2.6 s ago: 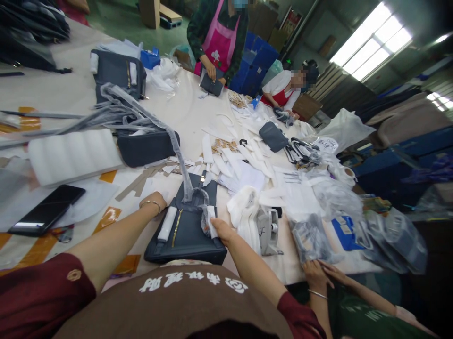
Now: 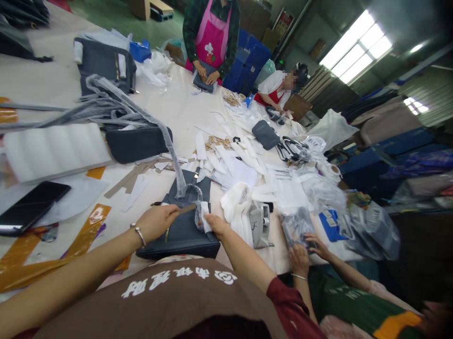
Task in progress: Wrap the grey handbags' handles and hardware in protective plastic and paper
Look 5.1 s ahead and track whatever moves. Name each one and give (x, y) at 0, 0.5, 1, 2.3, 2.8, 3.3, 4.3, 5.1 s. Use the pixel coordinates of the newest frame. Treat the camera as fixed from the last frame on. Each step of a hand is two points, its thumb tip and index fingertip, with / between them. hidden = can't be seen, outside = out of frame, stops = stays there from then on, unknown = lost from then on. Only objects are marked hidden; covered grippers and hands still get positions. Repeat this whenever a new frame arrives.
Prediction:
brown cardboard strip: (184, 210) (194, 212) (202, 213) (208, 214) (207, 214) (197, 217) hidden hidden

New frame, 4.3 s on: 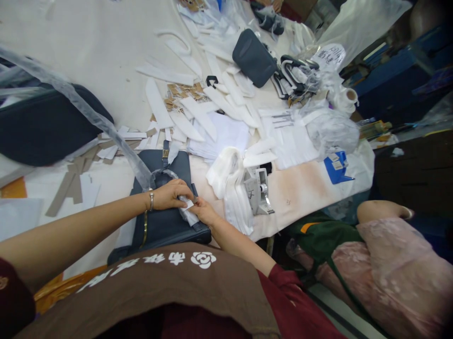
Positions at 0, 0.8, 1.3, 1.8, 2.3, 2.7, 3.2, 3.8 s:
grey handbag with gold zipper: (161, 209) (160, 208) (160, 203) (160, 201) (159, 202) (159, 202) (157, 205) (154, 214)
white paper wrap: (188, 210) (188, 210) (186, 206) (182, 205) (183, 203) (181, 201) (178, 202) (183, 203)
left hand: (190, 207)/(191, 203) (188, 204)/(187, 201) (185, 201)/(182, 187) (187, 201)/(183, 206) (184, 202)/(185, 208) (184, 203)/(185, 207) (187, 205)/(186, 212) (183, 203)/(186, 202)
right hand: (184, 207)/(188, 202) (185, 204)/(189, 204) (185, 203)/(188, 200) (182, 202)/(187, 200) (188, 201)/(189, 205) (188, 206)/(187, 208) (186, 215)/(184, 211) (181, 205)/(184, 205)

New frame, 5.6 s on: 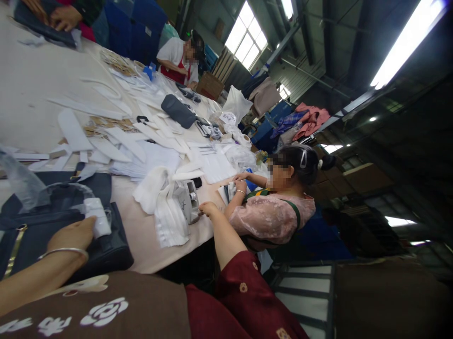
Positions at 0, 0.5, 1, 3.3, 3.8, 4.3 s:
grey handbag with gold zipper: hidden hidden hidden (38, 251) (33, 251) (24, 257)
white paper wrap: hidden hidden hidden (93, 226) (87, 217) (89, 227)

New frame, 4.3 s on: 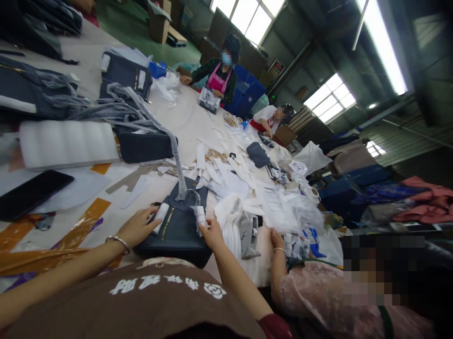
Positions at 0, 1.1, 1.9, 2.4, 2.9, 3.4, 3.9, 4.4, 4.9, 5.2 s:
grey strap in plastic sleeve: (168, 135) (176, 146) (165, 145) (168, 146) (170, 147) (173, 152) (175, 152) (176, 155) (187, 163) (187, 168)
left hand: (162, 221)/(160, 213) (186, 158)/(187, 161) (178, 169)/(180, 175) (181, 167)/(183, 173) (185, 171)/(184, 178) (186, 171)/(187, 177) (187, 170)/(189, 177) (187, 180)/(187, 188) (188, 203)/(188, 209) (183, 163)/(192, 164)
right hand: (199, 225)/(203, 224) (223, 234)/(223, 231) (179, 202)/(180, 204) (175, 199)/(176, 194) (180, 192)/(175, 195) (182, 195)/(181, 197) (180, 199)/(180, 199) (191, 174)/(184, 177) (194, 162)/(190, 165) (191, 175)/(189, 182)

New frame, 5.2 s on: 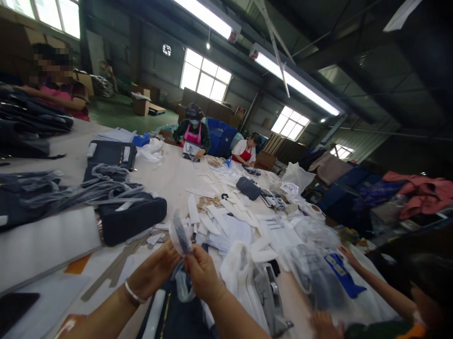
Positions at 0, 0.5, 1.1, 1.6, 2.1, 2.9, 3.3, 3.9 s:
grey strap in plastic sleeve: (180, 237) (173, 242) (224, 269) (229, 329) (227, 335) outside (219, 320) (218, 306)
left hand: (175, 245)/(185, 239) (181, 215)/(182, 229) (232, 305)/(224, 291) outside outside outside (235, 300)/(235, 289) (226, 282)/(227, 280)
right hand: (186, 255)/(185, 262) (180, 306)/(177, 306) (232, 287)/(220, 285) (244, 302)/(231, 284) (240, 310)/(228, 290) (227, 312)/(215, 295) (219, 321)/(211, 336) (222, 310)/(216, 327)

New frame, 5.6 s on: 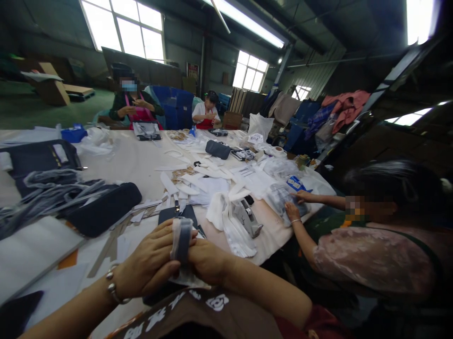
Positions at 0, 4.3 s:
grey strap in plastic sleeve: (183, 245) (195, 236)
left hand: (178, 260)/(197, 246) (194, 220)/(193, 220)

